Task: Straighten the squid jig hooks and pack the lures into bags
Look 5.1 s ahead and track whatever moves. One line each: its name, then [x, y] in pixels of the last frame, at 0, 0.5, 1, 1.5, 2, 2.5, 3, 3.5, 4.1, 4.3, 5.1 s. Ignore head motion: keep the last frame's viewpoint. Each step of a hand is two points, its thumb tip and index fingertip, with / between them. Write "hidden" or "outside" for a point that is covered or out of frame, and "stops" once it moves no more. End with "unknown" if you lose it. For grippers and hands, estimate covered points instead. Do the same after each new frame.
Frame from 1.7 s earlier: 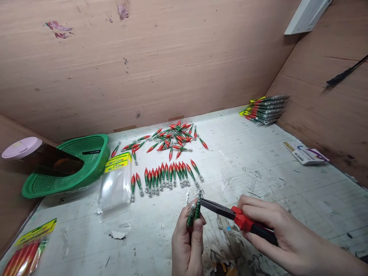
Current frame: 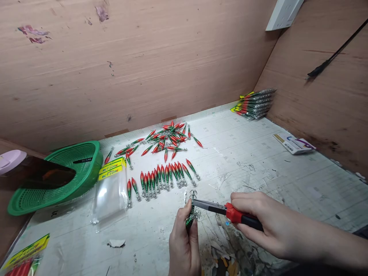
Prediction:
red and black pliers: [232, 214] [231, 213] [230, 215] [219, 221] [224, 220] [226, 223] [227, 225] [258, 183] stops
red and green squid jig: [189, 220] [181, 214] [178, 209] hidden hidden hidden hidden [183, 211] [198, 214] [210, 181] [205, 168]
red and green squid jig: [191, 215] [191, 212] [187, 213] [189, 225] [188, 235] [191, 238] [190, 238] [181, 215] [192, 217] [188, 206] [186, 209]
left hand: [192, 220]/[192, 202] [190, 213]/[189, 202] [180, 203]/[188, 212] [185, 211]/[196, 220] [186, 216]/[195, 232] [188, 217]/[198, 236] [188, 217]/[197, 235] [178, 203]/[189, 215] [191, 202]/[200, 210] [188, 204]/[195, 211] [186, 207]/[195, 216]
right hand: [238, 224]/[245, 230] [233, 221]/[241, 228] [236, 223]/[238, 228] [230, 229]/[231, 236] [236, 229]/[238, 238] [239, 228]/[236, 235] [245, 229]/[245, 245] [253, 187]/[259, 183] [201, 231]/[192, 224] [206, 182]/[208, 187] [185, 200]/[193, 201]

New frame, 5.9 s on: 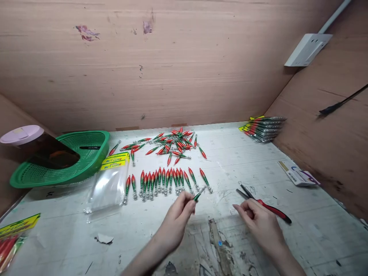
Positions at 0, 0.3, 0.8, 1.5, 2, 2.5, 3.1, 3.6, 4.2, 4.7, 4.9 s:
red and green squid jig: [197, 196] [208, 184] [202, 179] stops
red and green squid jig: [202, 152] [202, 152] [203, 149] [219, 148] [222, 149] [217, 195] [204, 203] [223, 175] [206, 179] stops
red and green squid jig: hidden hidden hidden [171, 143] [177, 146] [189, 187] [191, 194] [143, 179] [133, 186] stops
left hand: [198, 196]/[199, 205] [218, 178]/[216, 177] [187, 154]/[186, 150] [180, 153]/[178, 148] [182, 148]/[179, 150] [196, 184]/[193, 175] [194, 192]/[190, 182] [151, 179]/[144, 173] [133, 174]/[131, 175] [173, 159]/[170, 156] [185, 156]/[181, 152]
right hand: [233, 203]/[239, 212] [243, 207]/[241, 210] [203, 152]/[204, 150] [217, 149]/[218, 148] [218, 150]/[219, 150] [221, 187]/[213, 176] [212, 193]/[205, 184] [215, 168]/[214, 166] [202, 172]/[204, 173] [198, 148]/[200, 145] [197, 144]/[199, 142]

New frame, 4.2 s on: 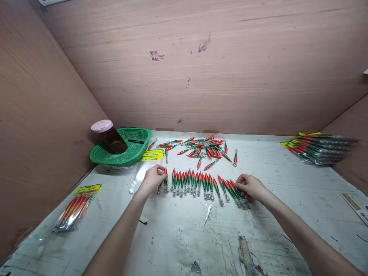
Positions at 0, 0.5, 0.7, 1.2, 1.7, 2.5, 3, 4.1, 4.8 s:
red and black pliers: [326, 240] [326, 240] [326, 240] [326, 240] [326, 240] [326, 240] [326, 240] [326, 240] [318, 250]
red and green squid jig: [211, 165] [211, 165] [213, 162] [211, 158] [209, 176] [219, 195] [227, 202] hidden hidden
red and green squid jig: [235, 158] [236, 154] [238, 155] [242, 159] [259, 169] [273, 172] [257, 206] [274, 220] [242, 219]
left hand: [167, 170]/[165, 171] [203, 163]/[201, 160] [215, 163]/[211, 158] [214, 157]/[210, 156] [211, 173]/[208, 167] [221, 187]/[220, 177] [229, 195]/[230, 184] [279, 204]/[275, 203] [254, 214]/[243, 207]
right hand: [232, 183]/[233, 184] [230, 157]/[231, 155] [229, 153]/[230, 151] [239, 156]/[241, 155] [255, 179]/[255, 175] [271, 168]/[273, 172] [267, 193]/[260, 197] [288, 209]/[278, 199] [320, 263]/[319, 262]

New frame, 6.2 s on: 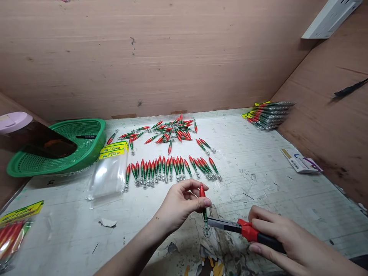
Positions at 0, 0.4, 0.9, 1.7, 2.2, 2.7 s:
red and black pliers: [247, 230] [246, 229] [247, 233] [250, 211] [266, 198] [265, 189]
red and green squid jig: [204, 204] [203, 203] [204, 205] [202, 193] [219, 172] [218, 166]
left hand: [217, 206]/[207, 192] [216, 204]/[206, 191] [218, 205]/[207, 193] [212, 182]/[206, 179] [223, 155]/[217, 149] [205, 150]/[205, 145]
right hand: [249, 242]/[249, 245] [250, 244]/[249, 246] [250, 247]/[246, 246] [249, 216]/[248, 220] [262, 205]/[259, 204] [260, 194]/[262, 195]

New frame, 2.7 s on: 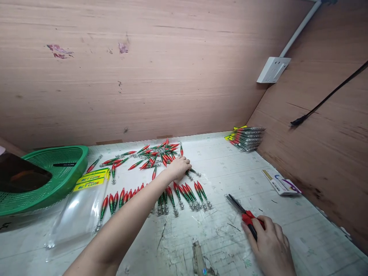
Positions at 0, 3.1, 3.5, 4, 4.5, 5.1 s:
red and green squid jig: [187, 172] hidden hidden hidden hidden outside
red and green squid jig: [193, 170] hidden hidden hidden outside [177, 275]
right hand: [245, 225]/[248, 225] [231, 244]/[227, 252] [284, 251]/[280, 252] outside outside outside

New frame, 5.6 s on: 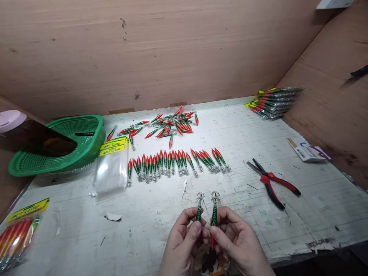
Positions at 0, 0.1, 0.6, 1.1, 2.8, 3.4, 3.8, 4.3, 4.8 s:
red and green squid jig: [199, 215] [199, 215] [183, 206] [152, 206] hidden hidden hidden hidden hidden
red and green squid jig: [214, 219] [214, 219] [233, 197] [226, 156] hidden hidden hidden hidden hidden
red and green squid jig: hidden hidden hidden hidden [163, 130] [147, 108] [143, 108] [166, 174] [172, 192]
red and green squid jig: hidden hidden hidden hidden [180, 128] [186, 99] [190, 100] [180, 164] [191, 180]
left hand: [203, 221]/[201, 212] [205, 221]/[201, 212] [183, 210]/[180, 206] [153, 193]/[148, 179] [166, 133]/[162, 131] [144, 103]/[141, 101] [144, 102]/[146, 102] [169, 168]/[180, 154] [175, 186]/[188, 164]
right hand: [210, 227]/[214, 230] [210, 227]/[215, 230] [238, 200]/[239, 200] [222, 138]/[222, 138] [177, 131]/[179, 126] [181, 101]/[184, 98] [185, 94]/[185, 94] [181, 150]/[178, 146] [194, 165]/[186, 159]

